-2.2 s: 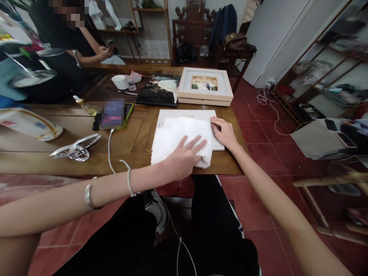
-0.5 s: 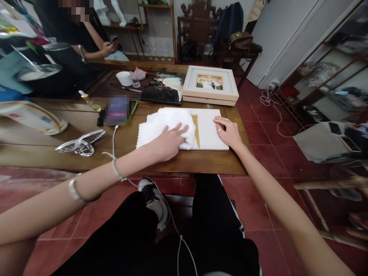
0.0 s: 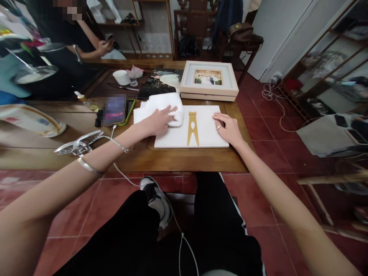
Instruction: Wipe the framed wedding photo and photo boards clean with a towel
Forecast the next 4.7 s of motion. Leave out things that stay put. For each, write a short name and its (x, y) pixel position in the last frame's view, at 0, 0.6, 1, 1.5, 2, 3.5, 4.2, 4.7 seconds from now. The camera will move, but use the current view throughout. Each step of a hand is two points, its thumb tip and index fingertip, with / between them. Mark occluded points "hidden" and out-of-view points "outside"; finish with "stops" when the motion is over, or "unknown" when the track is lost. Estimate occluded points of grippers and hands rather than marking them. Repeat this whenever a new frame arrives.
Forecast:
white towel: (160, 110) (163, 134) (159, 112) (162, 125) (176, 109) (185, 109) (185, 117) (199, 133)
left hand: (163, 126)/(173, 125) (160, 150)/(175, 152) (162, 127)/(173, 125) (166, 135)/(178, 135) (183, 112)/(191, 109) (198, 120)/(207, 118) (199, 131)/(208, 128) (210, 153)/(218, 150)

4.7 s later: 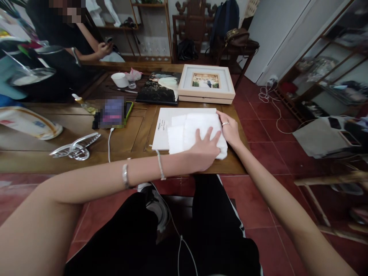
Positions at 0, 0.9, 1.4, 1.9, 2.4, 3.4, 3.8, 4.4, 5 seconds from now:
white towel: (197, 135) (193, 109) (189, 137) (181, 111) (182, 139) (162, 131) (160, 116) (158, 118) (182, 124)
left hand: (208, 155)/(215, 152) (195, 119)/(201, 119) (204, 149)/(206, 150) (188, 123)/(198, 121) (189, 156)/(200, 154) (164, 145)/(175, 147) (162, 131)/(173, 130) (164, 127)/(173, 127) (196, 141)/(202, 138)

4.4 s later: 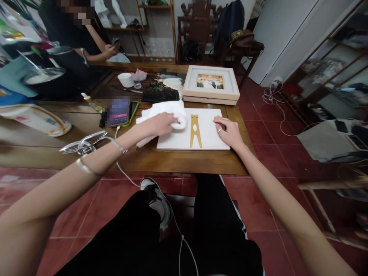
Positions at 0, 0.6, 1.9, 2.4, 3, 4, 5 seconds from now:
white towel: (163, 118) (186, 124) (191, 117) (196, 141) (204, 106) (189, 142) (188, 118)
left hand: (168, 126)/(177, 127) (200, 141)/(206, 139) (206, 133)/(211, 128) (207, 160)/(214, 157) (212, 116)/(216, 118) (195, 157)/(208, 160) (192, 130)/(204, 131)
right hand: (217, 125)/(210, 122) (218, 125)/(210, 122) (221, 117)/(214, 114) (217, 119)/(212, 115) (215, 126)/(209, 118) stops

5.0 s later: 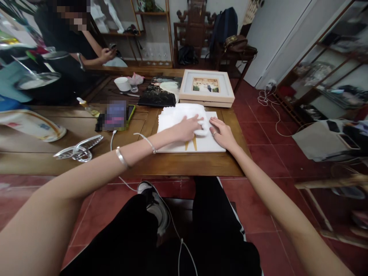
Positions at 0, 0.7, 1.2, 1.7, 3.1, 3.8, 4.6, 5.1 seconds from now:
white towel: (184, 121) (160, 142) (163, 116) (162, 136) (167, 121) (185, 143) (187, 153) (180, 117)
left hand: (188, 132)/(200, 133) (160, 159)/(177, 161) (164, 128)/(175, 130) (164, 147)/(178, 147) (173, 127)/(181, 131) (190, 162)/(203, 162) (199, 175)/(207, 172) (189, 129)/(198, 126)

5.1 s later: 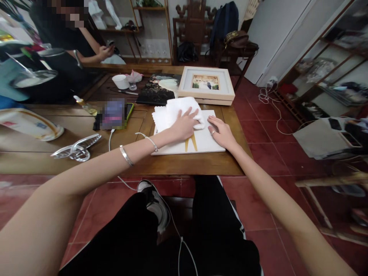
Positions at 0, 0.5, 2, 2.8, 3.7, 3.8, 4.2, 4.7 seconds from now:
white towel: (179, 115) (175, 128) (188, 141) (198, 147) (184, 114) (183, 120) (186, 137) (186, 131)
left hand: (189, 128)/(198, 124) (183, 135)/(194, 135) (201, 161)/(207, 158) (215, 169)/(219, 164) (195, 123)/(201, 121) (194, 132)/(201, 129) (195, 154)/(205, 152) (195, 151)/(206, 149)
right hand: (210, 127)/(205, 119) (211, 127)/(204, 119) (211, 126)/(204, 119) (218, 116)/(212, 113) (214, 126)/(207, 121) stops

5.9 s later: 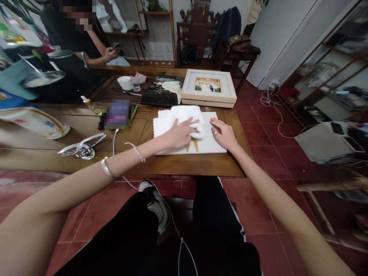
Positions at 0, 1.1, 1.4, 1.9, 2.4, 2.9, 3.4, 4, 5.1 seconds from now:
white towel: (179, 124) (163, 124) (162, 144) (169, 116) (179, 116) (189, 116) (189, 136) (199, 135) (184, 115)
left hand: (188, 136)/(198, 135) (166, 138)/(178, 139) (160, 162)/(176, 166) (178, 118)/(184, 118) unknown
right hand: (213, 128)/(207, 122) (213, 129)/(207, 121) (213, 128)/(207, 121) (213, 128)/(207, 122) (212, 129)/(207, 122) (216, 128)/(205, 123) (214, 127)/(207, 122) (221, 116)/(212, 114) (212, 129)/(206, 121)

